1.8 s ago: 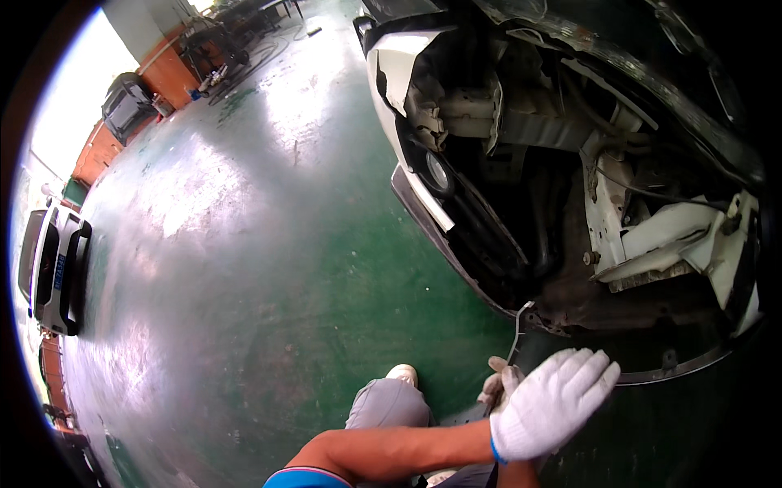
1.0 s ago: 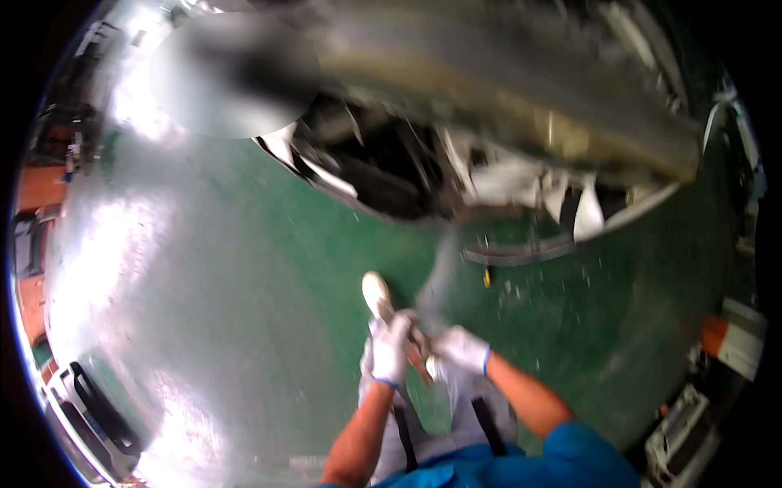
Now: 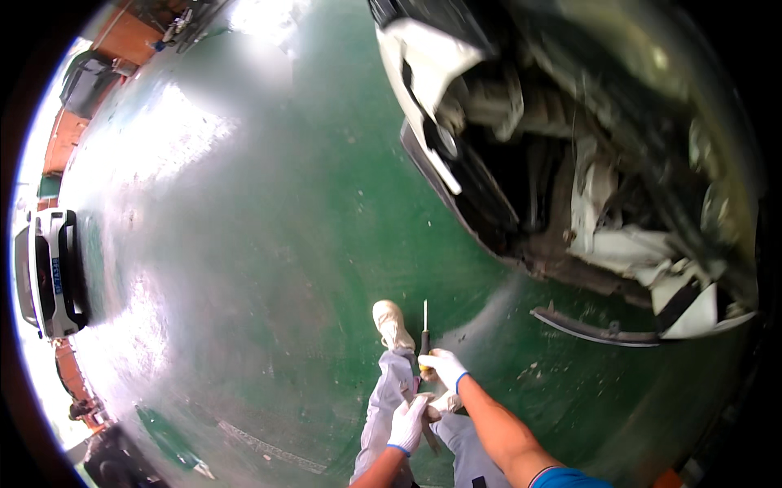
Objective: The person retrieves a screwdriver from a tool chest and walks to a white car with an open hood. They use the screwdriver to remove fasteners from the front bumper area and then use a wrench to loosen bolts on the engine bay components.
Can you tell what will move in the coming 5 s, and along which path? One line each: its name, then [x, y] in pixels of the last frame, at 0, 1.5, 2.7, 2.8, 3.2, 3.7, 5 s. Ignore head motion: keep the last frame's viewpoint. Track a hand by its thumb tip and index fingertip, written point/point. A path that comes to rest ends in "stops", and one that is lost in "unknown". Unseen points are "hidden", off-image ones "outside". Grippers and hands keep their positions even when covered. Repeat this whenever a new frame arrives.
metal forked pry tool: [429, 433] [250, 7] outside outside outside outside outside
yellow and black screwdriver: [425, 342] [355, 86] stops
left hand: [423, 396]/[432, 397] outside/[269, 6] outside outside outside stops
right hand: [422, 357]/[423, 361] [253, 26]/[263, 34] outside outside outside unknown

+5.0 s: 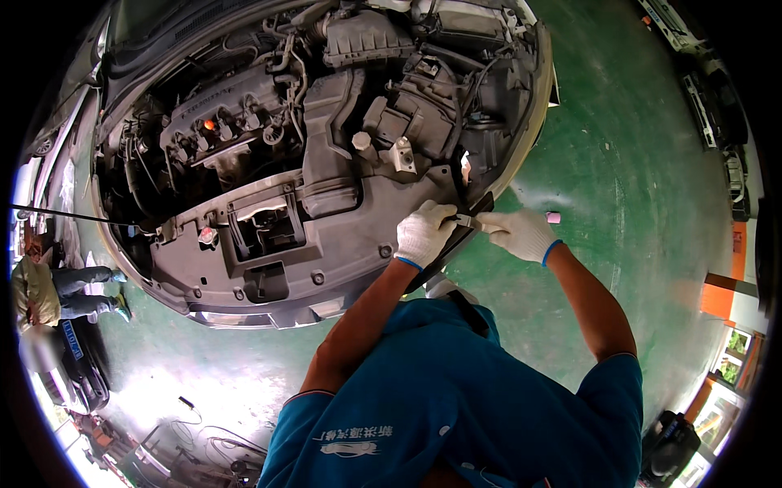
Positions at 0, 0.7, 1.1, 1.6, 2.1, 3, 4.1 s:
metal forked pry tool: [472, 223] [467, 228] [472, 225] [466, 226] [487, 230] [403, 267] [395, 271]
left hand: [452, 221]/[453, 210] [448, 225]/[448, 215] [446, 222]/[445, 212] [446, 218]/[446, 209] [347, 248]/[348, 234] [396, 271]/[407, 283] [396, 266]/[398, 282]
right hand: [494, 236]/[480, 218] [485, 243]/[475, 226] [493, 241]/[481, 227] [483, 243]/[473, 228] [496, 253]/[493, 230] [421, 280]/[415, 263] [402, 287]/[398, 278]

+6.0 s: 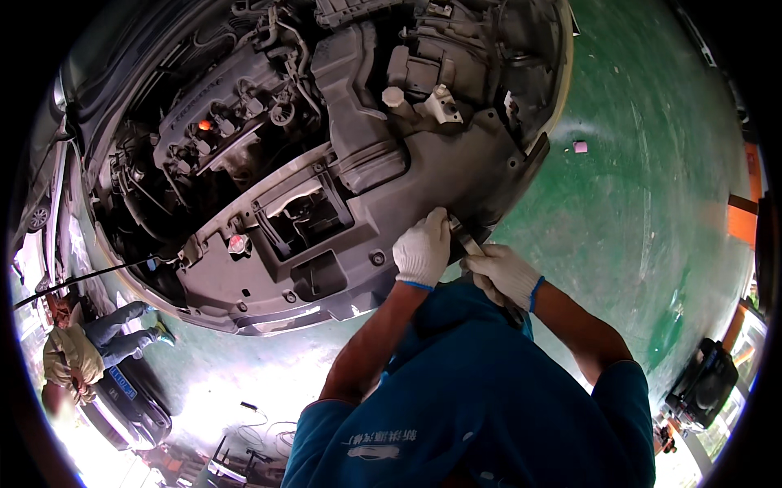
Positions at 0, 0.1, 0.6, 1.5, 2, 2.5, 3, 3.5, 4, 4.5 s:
metal forked pry tool: [468, 242] [465, 241] [464, 245] [462, 240] [462, 237] [478, 240] [471, 241] [469, 239] [457, 228] [480, 244]
left hand: [448, 224]/[444, 218] [444, 221]/[442, 213] [439, 213]/[440, 208] [441, 220]/[436, 212] [440, 218]/[438, 209] [442, 216]/[437, 213] [442, 218]/[438, 214] [441, 217]/[434, 211] [441, 215]/[434, 209] [347, 266]/[350, 241]
right hand: [471, 258]/[479, 273] [465, 258]/[471, 274] [463, 265]/[465, 275] [470, 262]/[477, 272] [470, 258]/[476, 255] [488, 262]/[494, 271] [474, 265]/[482, 279] [467, 259]/[476, 270] [459, 254]/[466, 264] [488, 265]/[487, 263]

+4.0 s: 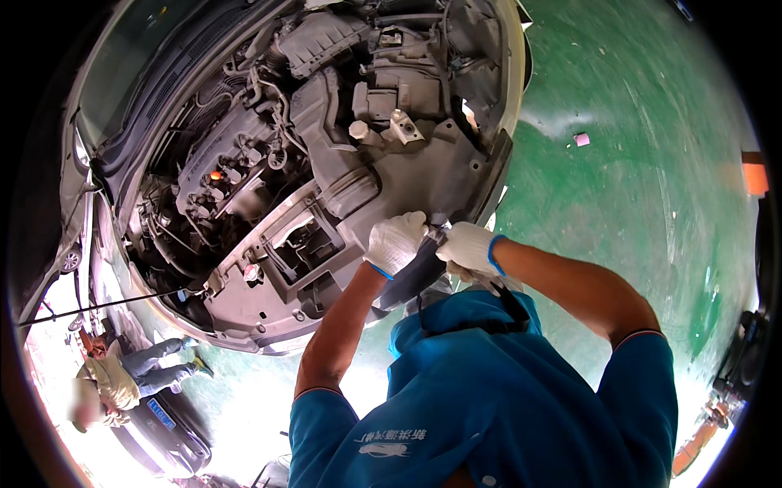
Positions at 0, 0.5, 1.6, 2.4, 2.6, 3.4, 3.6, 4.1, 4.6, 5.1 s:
metal forked pry tool: [440, 238] [462, 249] [385, 281] [387, 283] [394, 284] [393, 274] [399, 271] [395, 273] [400, 290] [338, 325]
left hand: [425, 228]/[418, 223] [336, 280]/[338, 259] [391, 276]/[402, 286] [390, 278]/[397, 284] [391, 276]/[397, 288] [375, 276]/[370, 266] [370, 272]/[365, 263] [364, 267]/[359, 260] [376, 272]/[373, 263] [293, 317]/[302, 318]
right hand: [444, 262]/[454, 270] [470, 268]/[472, 267] [394, 284]/[405, 289] [393, 296]/[403, 301] [402, 295]/[410, 301] [405, 286]/[408, 282] [411, 285]/[416, 281] [388, 279]/[396, 277] [407, 299]/[411, 301] [345, 339]/[341, 317]

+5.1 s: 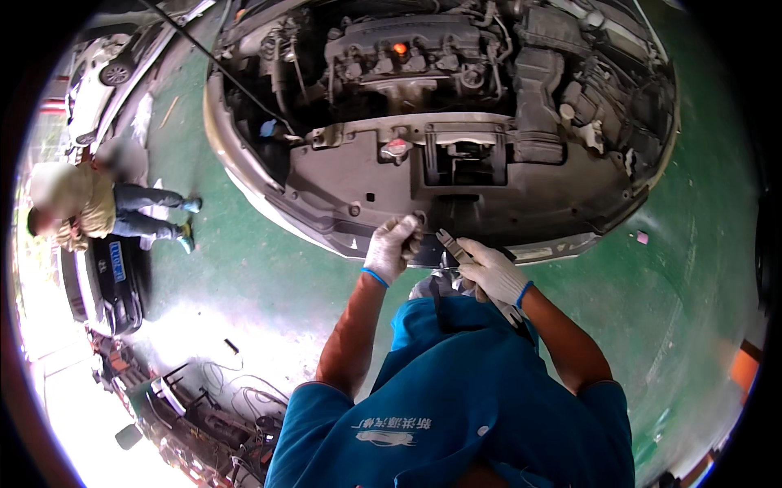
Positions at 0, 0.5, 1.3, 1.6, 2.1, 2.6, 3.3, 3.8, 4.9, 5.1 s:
metal forked pry tool: [458, 250] [429, 246] [422, 247] [419, 244] [426, 247] stops
left hand: [409, 217]/[415, 224] [421, 231]/[429, 243] [424, 230]/[426, 228] [420, 223]/[428, 220] [419, 223]/[427, 218] [419, 222]/[429, 218] [417, 223]/[426, 218] stops
right hand: [464, 267]/[459, 245] [432, 250]/[431, 255] [424, 254]/[422, 260] [420, 252]/[415, 259] [423, 261]/[423, 266] [425, 261]/[424, 266] [425, 259]/[423, 266] [427, 261]/[426, 271] [425, 257]/[426, 262] [421, 255]/[422, 261]

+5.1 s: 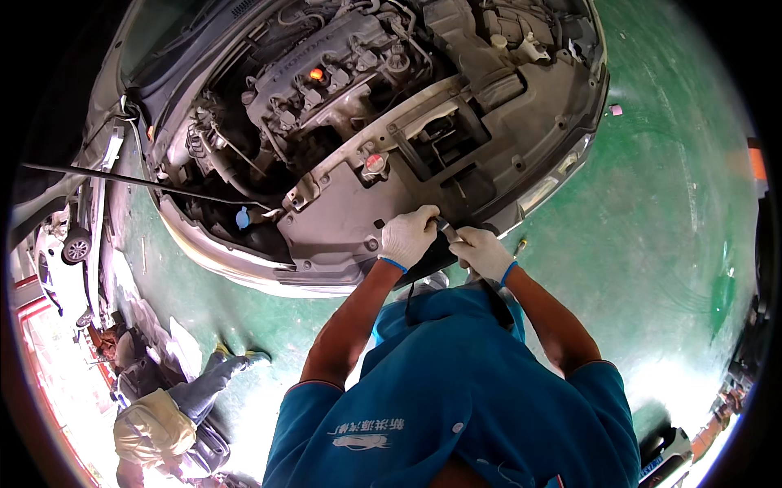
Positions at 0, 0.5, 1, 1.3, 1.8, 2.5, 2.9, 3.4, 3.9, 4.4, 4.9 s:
metal forked pry tool: [451, 234] [468, 233] [454, 244] [410, 260] [388, 258] [385, 256] [390, 262] [392, 277] [400, 267] [405, 266] [405, 261]
left hand: [431, 222]/[433, 212] [433, 221]/[432, 209] [324, 256]/[338, 248] [378, 270]/[389, 272] [391, 250]/[402, 261] [388, 251]/[398, 255] [389, 252]/[399, 256] [386, 256]/[395, 262] [392, 252]/[404, 260] [392, 251]/[402, 265] [380, 248]/[376, 237]
right hand: [456, 248]/[459, 253] [472, 244]/[475, 247] [462, 260]/[458, 247] [423, 277]/[412, 251] [396, 262]/[400, 264] [387, 263]/[386, 268] [393, 270]/[392, 268] [397, 277]/[403, 295] [407, 282]/[418, 292] [409, 284]/[419, 290] [415, 279]/[426, 284]

